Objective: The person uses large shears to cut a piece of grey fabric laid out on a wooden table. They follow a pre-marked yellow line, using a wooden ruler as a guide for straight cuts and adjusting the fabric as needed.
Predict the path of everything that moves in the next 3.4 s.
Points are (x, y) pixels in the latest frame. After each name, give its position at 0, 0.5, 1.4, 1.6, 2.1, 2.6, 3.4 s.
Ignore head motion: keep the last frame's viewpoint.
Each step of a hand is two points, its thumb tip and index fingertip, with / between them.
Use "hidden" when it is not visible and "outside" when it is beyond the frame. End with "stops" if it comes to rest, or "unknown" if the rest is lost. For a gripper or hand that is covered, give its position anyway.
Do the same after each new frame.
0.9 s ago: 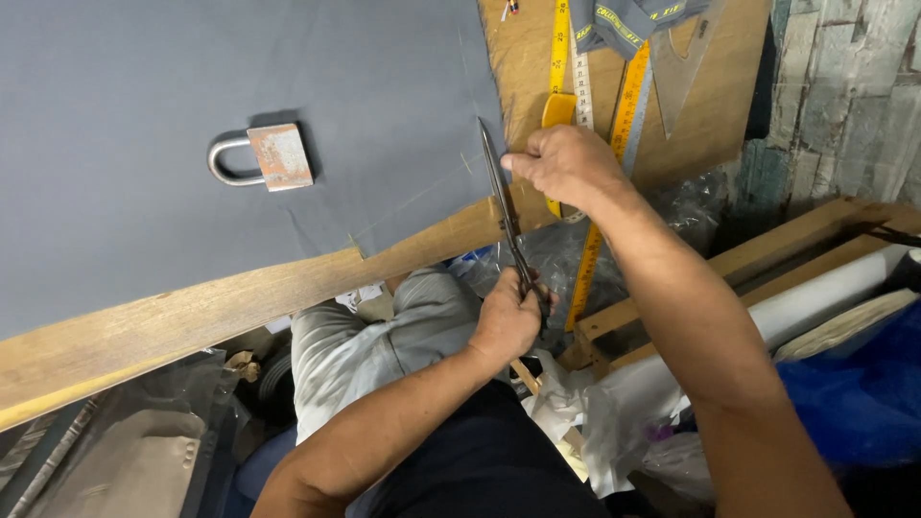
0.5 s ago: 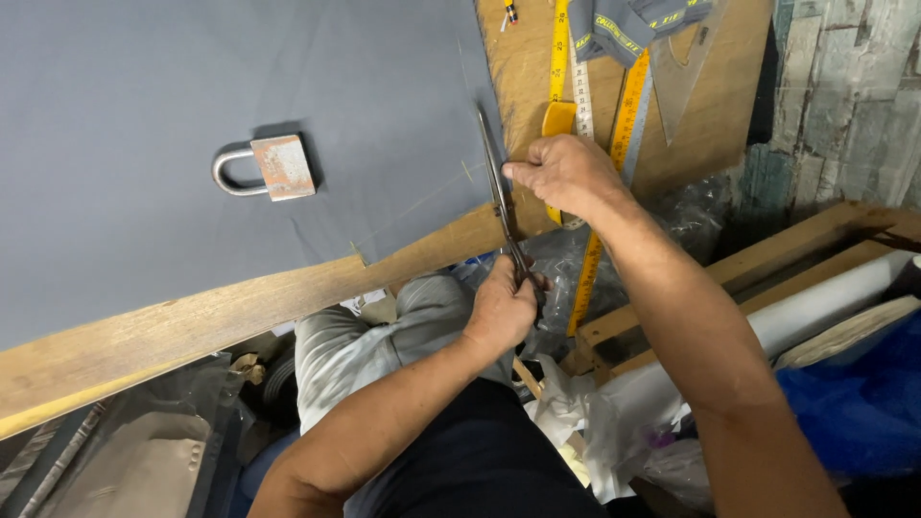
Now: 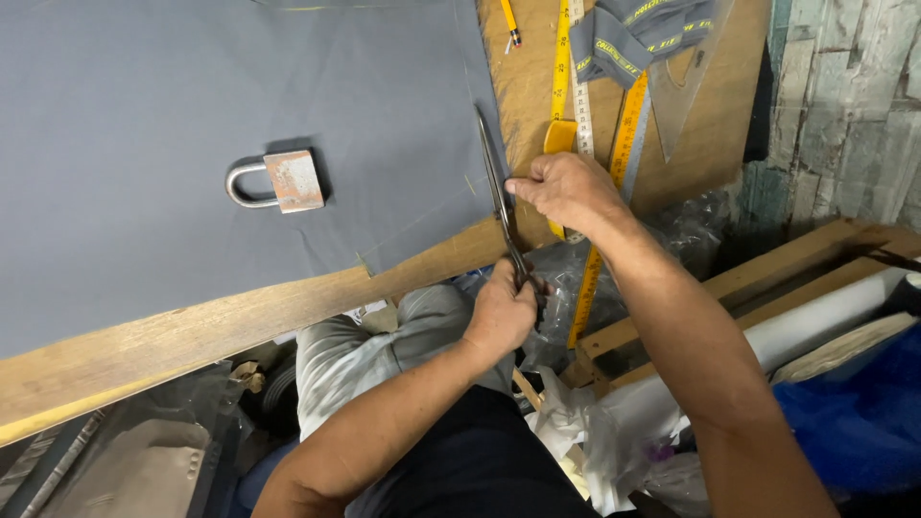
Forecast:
large metal shears: (504, 214) (501, 198) (491, 158) (488, 141) (486, 131) (483, 128) (377, 307)
narrow grey fabric strip: (495, 127) (494, 115) (490, 100) (491, 97) (491, 95) (490, 93) (535, 104)
left hand: (540, 279)/(541, 277) (538, 263)/(541, 261) (534, 226)/(533, 234) (532, 210)/(529, 218) (520, 202)/(528, 206) (517, 197)/(524, 203) (373, 379)/(360, 366)
right hand: (516, 185)/(533, 202) (513, 186)/(536, 201) (513, 187)/(534, 201) (511, 189)/(532, 201) (511, 193)/(534, 205) (512, 192)/(531, 205) (545, 145)/(571, 160)

